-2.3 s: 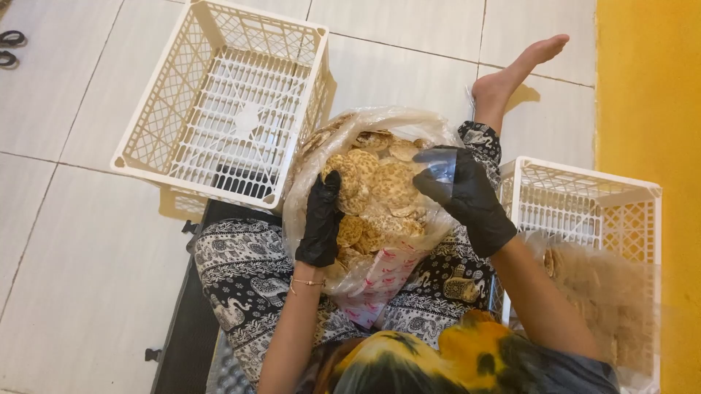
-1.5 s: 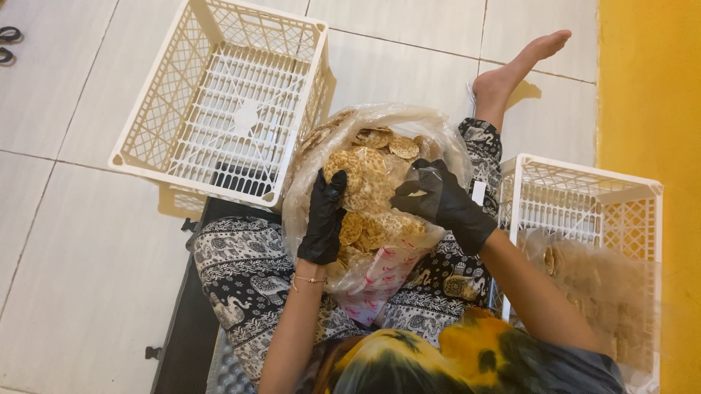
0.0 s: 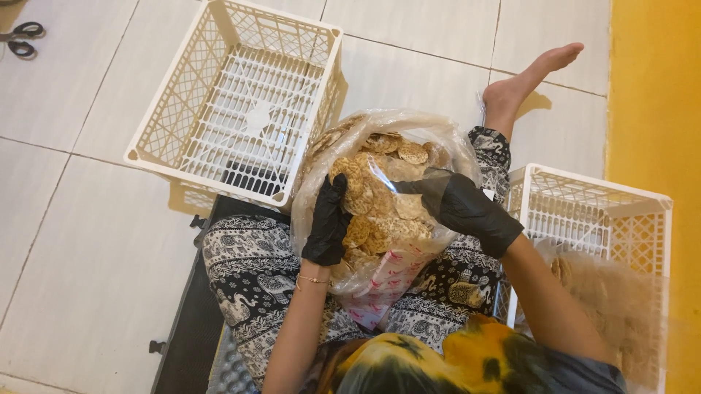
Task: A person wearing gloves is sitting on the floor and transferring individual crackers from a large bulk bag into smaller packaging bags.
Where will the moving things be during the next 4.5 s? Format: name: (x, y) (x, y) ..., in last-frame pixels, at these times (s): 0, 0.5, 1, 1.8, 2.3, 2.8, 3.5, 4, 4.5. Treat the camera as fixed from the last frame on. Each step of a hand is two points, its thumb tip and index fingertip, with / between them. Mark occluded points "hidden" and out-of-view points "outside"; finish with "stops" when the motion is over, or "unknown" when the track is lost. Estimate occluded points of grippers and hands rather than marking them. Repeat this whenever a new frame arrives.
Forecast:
small clear bag of crackers: (375, 188) (370, 179) (362, 180) (363, 179) (369, 178) (373, 181) (381, 183) stops
round speckled cracker: hidden hidden hidden hidden hidden (452, 158) (423, 170) (411, 168) (393, 174)
left hand: (335, 182)/(323, 168) (317, 186)/(324, 175) (325, 190)/(329, 179) (344, 217)/(329, 174) (331, 186)/(330, 179) (332, 186)/(335, 178) (335, 185)/(324, 175) (337, 190)/(321, 175) (346, 192)/(337, 172)
right hand: (424, 202)/(396, 187) (441, 161)/(428, 148) (425, 177)/(419, 166) (410, 190)/(421, 170) (420, 182)/(427, 172) (473, 153)/(469, 153) (438, 171)/(439, 163) (426, 171)/(430, 162) (409, 174)/(411, 158)

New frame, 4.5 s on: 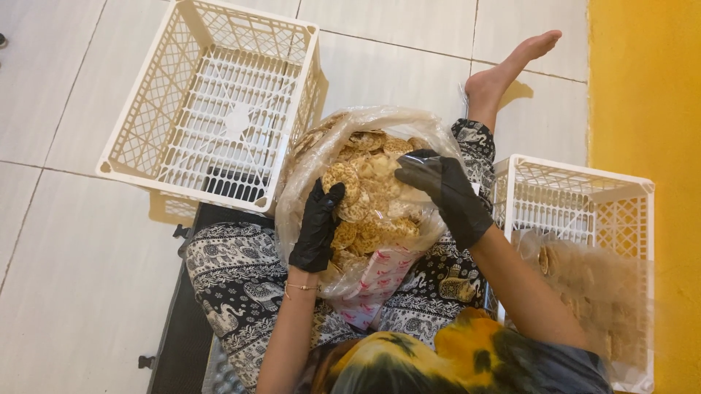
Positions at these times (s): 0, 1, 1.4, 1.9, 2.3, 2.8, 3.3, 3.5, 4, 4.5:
small clear bag of crackers: (370, 184) (368, 189) (368, 189) (366, 187) (367, 187) (353, 178) (348, 177) (349, 184) (327, 185) (314, 186)
round speckled cracker: (381, 173) (366, 180) hidden hidden hidden hidden hidden hidden hidden hidden
left hand: (336, 192)/(326, 172) (329, 187)/(321, 178) (335, 221)/(330, 185) (332, 220)/(327, 182) (317, 196)/(308, 183) (309, 188)/(315, 178) (337, 224)/(315, 188) (340, 223)/(319, 193) (289, 204)/(297, 199) (282, 205)/(290, 201)
right hand: (397, 173)/(398, 156) (413, 189)/(390, 177) (408, 188)/(394, 174) (411, 183)/(384, 170) (411, 184)/(393, 167) (438, 158)/(429, 141) (393, 209)/(393, 188) (396, 207)/(398, 202) (346, 171)/(363, 148) (363, 182)/(369, 165)

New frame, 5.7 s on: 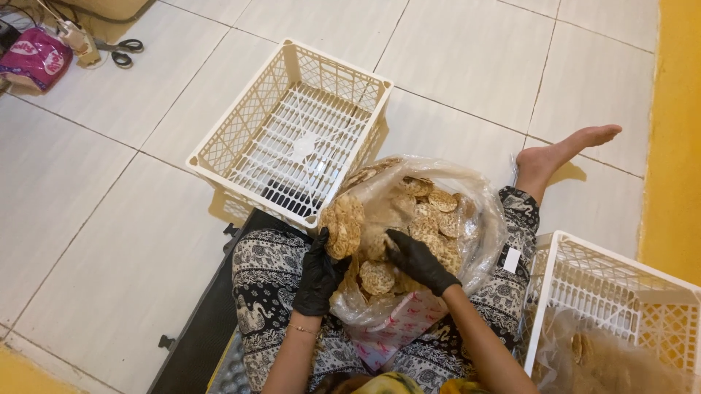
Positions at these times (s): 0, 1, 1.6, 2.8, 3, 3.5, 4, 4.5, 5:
small clear bag of crackers: (355, 221) (350, 217) (351, 219) (350, 222) (355, 222) (370, 228) (386, 226) stops
round speckled cracker: hidden hidden hidden hidden (415, 216) (440, 211) (422, 227) stops
left hand: (328, 229)/(333, 225) (324, 227)/(330, 222) (327, 230)/(332, 225) (323, 234)/(334, 227) (328, 234)/(337, 226) (342, 232)/(341, 224) (350, 223)/(344, 215) (358, 219)/(350, 210) (357, 220)/(347, 210)
right hand: (383, 254)/(384, 234) (387, 252)/(388, 227) (403, 241)/(410, 226) (390, 236)/(398, 224) (418, 219)/(424, 210) (455, 219)/(464, 213) (443, 233)/(441, 226) (430, 228)/(426, 219) (428, 228)/(433, 220)

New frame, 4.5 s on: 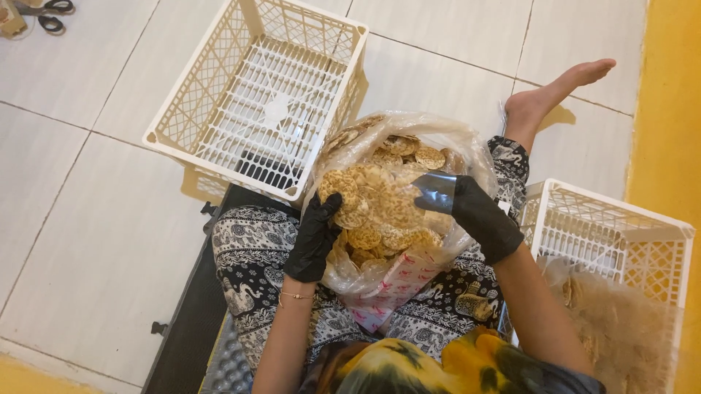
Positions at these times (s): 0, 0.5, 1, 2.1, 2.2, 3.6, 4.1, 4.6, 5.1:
small clear bag of crackers: (375, 195) (373, 195) (376, 195) (375, 197) (375, 197) (366, 183) (342, 175) (338, 173) (343, 176)
round speckled cracker: (400, 199) (405, 197) (396, 205) (384, 207) (382, 205) hidden hidden hidden hidden
left hand: (342, 191)/(333, 182) (341, 192)/(331, 182) (335, 197)/(332, 188) (334, 196)/(330, 181) (335, 197)/(337, 184) (323, 191)/(323, 184) (310, 188)/(315, 182) (306, 185)/(315, 180) (312, 187)/(317, 181)
right hand: (419, 196)/(414, 187) (418, 197)/(422, 187) (413, 201)/(414, 192) (403, 201)/(408, 194) (401, 201)/(406, 197) (417, 191)/(418, 181) (443, 154)/(433, 143) (418, 155)/(411, 143) (418, 140)/(418, 136)

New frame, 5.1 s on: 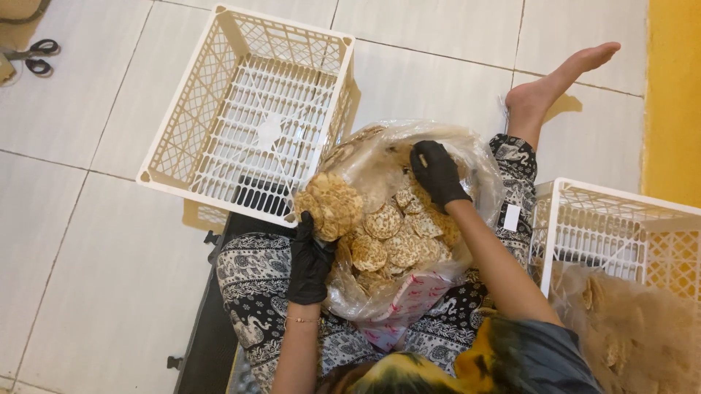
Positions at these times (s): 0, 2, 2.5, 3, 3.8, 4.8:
small clear bag of crackers: (337, 199) (354, 200) (329, 193) (340, 198) (353, 202) (375, 211)
round speckled cracker: hidden hidden hidden (446, 160) (446, 178) (382, 209)
left hand: (306, 215)/(312, 207) (352, 234)/(336, 210) (301, 218)/(310, 213) (309, 215)/(314, 208) (319, 219)/(316, 209) (336, 224)/(328, 208)
right hand: (412, 154)/(411, 150) (402, 194)/(401, 171) (397, 213)/(398, 196) (468, 169)/(466, 155) (474, 174)/(482, 165) (407, 210)/(407, 191)

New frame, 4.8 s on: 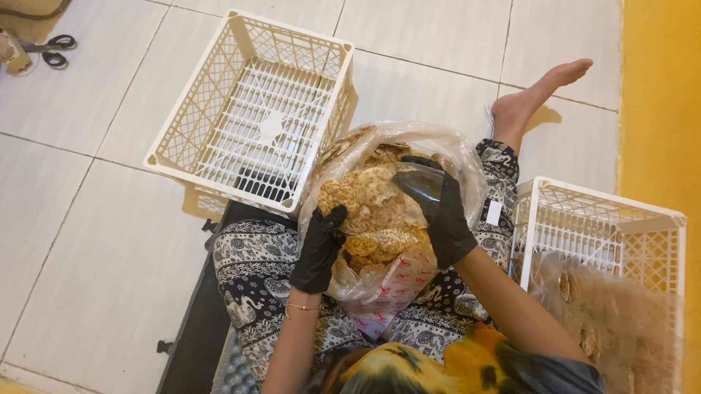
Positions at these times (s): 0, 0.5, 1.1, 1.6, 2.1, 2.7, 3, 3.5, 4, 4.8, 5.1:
small clear bag of crackers: (370, 197) (367, 199) (405, 220) (477, 225) (488, 232) (486, 238) (518, 248) (620, 269) outside (608, 300) (606, 298)
left hand: (333, 213)/(325, 200) (329, 208)/(328, 200) (374, 219)/(383, 222) (442, 250)/(446, 205) (474, 257)/(471, 220) (477, 260)/(470, 231) (480, 267)/(479, 239) (517, 269)/(516, 236) (496, 253)/(508, 239) (481, 254)/(493, 241) (473, 250)/(486, 239)
right hand: (400, 187)/(401, 171) (417, 168)/(414, 166) (421, 236)/(429, 180) (504, 220)/(511, 209) (574, 207)/(586, 188) (559, 211)/(573, 205) (565, 278)/(588, 220) (664, 273)/(675, 263) outside (632, 315)/(627, 311) (622, 292)/(632, 287)

